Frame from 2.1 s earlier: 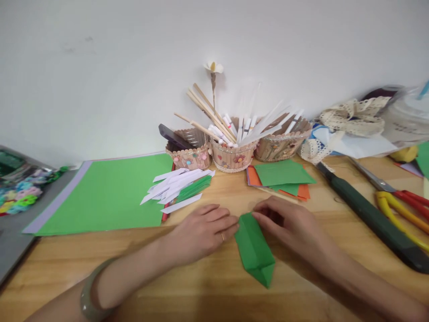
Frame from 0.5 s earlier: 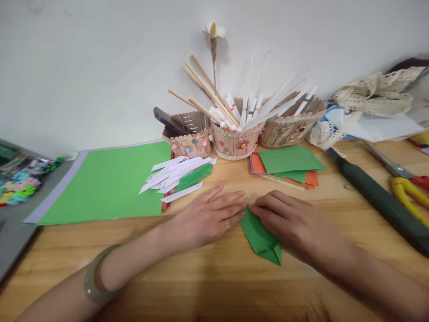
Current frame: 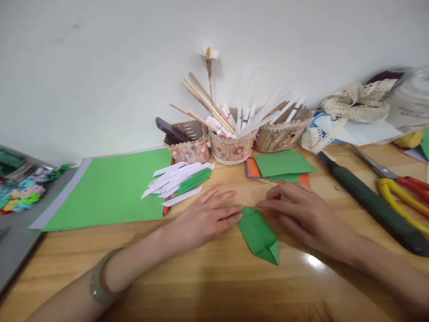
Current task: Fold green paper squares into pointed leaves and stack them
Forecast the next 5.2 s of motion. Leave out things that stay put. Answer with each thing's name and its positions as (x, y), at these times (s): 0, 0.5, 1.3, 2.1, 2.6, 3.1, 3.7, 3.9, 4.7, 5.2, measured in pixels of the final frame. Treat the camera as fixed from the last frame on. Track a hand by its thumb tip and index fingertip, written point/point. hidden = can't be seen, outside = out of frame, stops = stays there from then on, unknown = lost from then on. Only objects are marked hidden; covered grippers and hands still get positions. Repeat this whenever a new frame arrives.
green folded paper leaf: (258, 234) (246, 207) (240, 203) (241, 204) (241, 205) stops
left hand: (229, 224)/(242, 218) (223, 217)/(232, 211) (227, 214)/(227, 212) (226, 208)/(228, 215) (228, 211)/(228, 218) (228, 209)/(226, 218) (225, 211)/(226, 214) (224, 211)/(225, 215) (228, 221)/(239, 216) (221, 222)/(227, 220)
right hand: (275, 209)/(256, 211) (281, 207)/(271, 208) (262, 209)/(255, 208) (261, 210)/(259, 215) (258, 210)/(260, 215) (257, 208)/(259, 215) (257, 207)/(260, 214) (259, 206)/(261, 210) (268, 219)/(249, 215) (277, 215)/(258, 214)

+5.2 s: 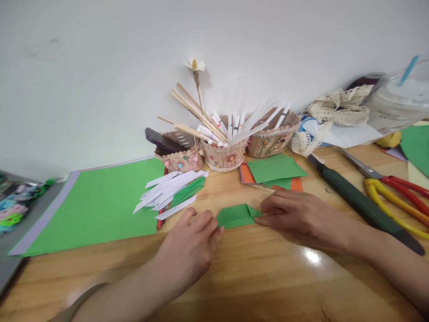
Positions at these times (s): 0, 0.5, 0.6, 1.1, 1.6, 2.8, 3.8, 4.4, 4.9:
green folded paper leaf: (237, 216) (235, 221) (232, 225) (234, 223) (238, 223) (235, 217) (239, 214) stops
left hand: (217, 233)/(223, 230) (223, 225)/(224, 205) (226, 229)/(225, 204) (227, 227)/(230, 225) (224, 232)/(226, 232) (226, 224)/(224, 224) (225, 219)/(226, 226) stops
right hand: (271, 223)/(253, 222) (255, 259)/(239, 257) (255, 264)/(234, 264) (256, 228)/(242, 221) (253, 229)/(244, 218) (254, 215)/(256, 223) (259, 216)/(258, 224) (256, 213)/(257, 221) (256, 212)/(257, 220)

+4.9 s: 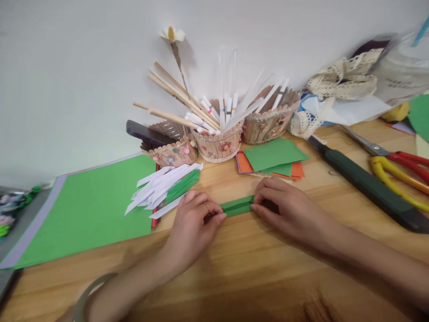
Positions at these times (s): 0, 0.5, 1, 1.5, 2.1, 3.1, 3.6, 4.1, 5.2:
green folded paper leaf: (237, 207) (235, 207) (239, 206) (233, 206) (229, 204) (237, 204) (234, 212) (232, 211) (232, 225)
left hand: (223, 210)/(222, 219) (216, 210)/(218, 212) (220, 227)/(236, 215) (221, 226)/(235, 213) (218, 229)/(231, 213) (211, 225)/(228, 216) (226, 228)/(231, 222) (224, 215)/(226, 217) (226, 224)/(228, 228)
right hand: (256, 202)/(258, 210) (256, 203)/(257, 209) (256, 203)/(258, 210) (253, 220)/(237, 206) (249, 244)/(231, 206) (278, 249)/(248, 201) (256, 219)/(242, 213) (247, 210)/(247, 215) (241, 223)/(237, 224)

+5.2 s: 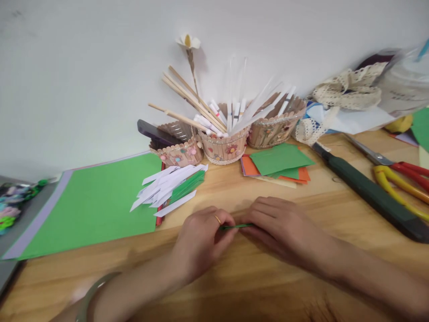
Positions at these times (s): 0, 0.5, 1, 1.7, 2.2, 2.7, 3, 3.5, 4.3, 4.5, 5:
green folded paper leaf: (237, 226) (241, 230) (243, 227) (246, 222) (246, 212) (244, 206) (236, 199) (201, 190) stops
green paper square: (280, 160) (280, 160) (280, 160) (280, 160) (280, 160) (280, 160) (280, 160) (274, 160) (241, 221) (235, 222) (242, 217)
left hand: (230, 225)/(232, 229) (236, 231)/(242, 238) (230, 226)/(241, 230) (226, 224)/(236, 226) (224, 220)/(237, 215) (220, 211)/(222, 200) (211, 203)/(215, 209) (187, 186)/(184, 170) (226, 233)/(226, 224) (230, 237)/(233, 238) (228, 223)/(233, 227)
right hand: (246, 225)/(241, 225) (251, 229)/(253, 243) (258, 221)/(264, 237) (264, 219)/(262, 229) (269, 206)/(268, 217) (268, 201)/(264, 209) (277, 191)/(266, 193) (285, 171)/(273, 161) (274, 231)/(248, 223) (255, 234)/(245, 233) (265, 215)/(259, 217)

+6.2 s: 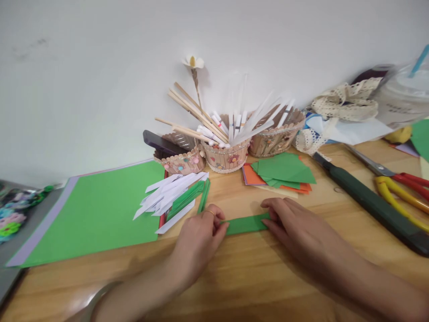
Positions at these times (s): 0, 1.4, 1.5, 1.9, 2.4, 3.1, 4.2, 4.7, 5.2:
green paper square: (245, 224) (240, 226) (239, 226) (243, 226) (248, 228) (244, 226) (235, 221) (237, 225) (240, 236)
left hand: (222, 223)/(222, 223) (226, 249)/(233, 229) (225, 250)/(231, 230) (222, 249)/(228, 231) (226, 251)/(230, 234) (223, 245)/(229, 229) (214, 215)/(219, 217) (224, 219)/(223, 217) (233, 230)/(232, 233)
right hand: (269, 218)/(263, 212) (262, 240)/(245, 228) (262, 240)/(245, 227) (296, 238)/(267, 222) (301, 241)/(271, 203) (294, 238)/(270, 220) (254, 213)/(253, 218) (249, 214)/(249, 221) (247, 225)/(241, 231)

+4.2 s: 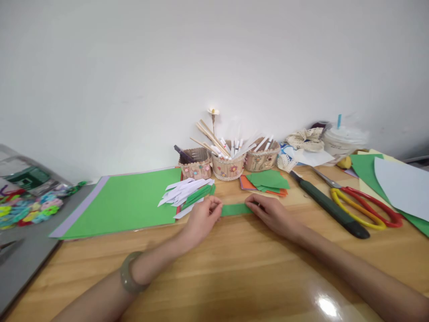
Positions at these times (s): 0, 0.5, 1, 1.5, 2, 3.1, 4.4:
green paper square: (235, 209) (236, 212) (238, 218) (240, 208) (235, 192) (232, 197) (242, 211)
left hand: (220, 206)/(223, 209) (227, 209)/(226, 210) (233, 215)/(232, 218) (223, 206)/(220, 207) (241, 215)/(235, 199) (237, 208)/(233, 212) (233, 224)/(234, 226)
right hand: (248, 204)/(247, 210) (244, 205)/(245, 213) (243, 212)/(238, 218) (258, 198)/(254, 205) (239, 207)/(240, 220) (246, 221)/(230, 210) (251, 216)/(247, 218)

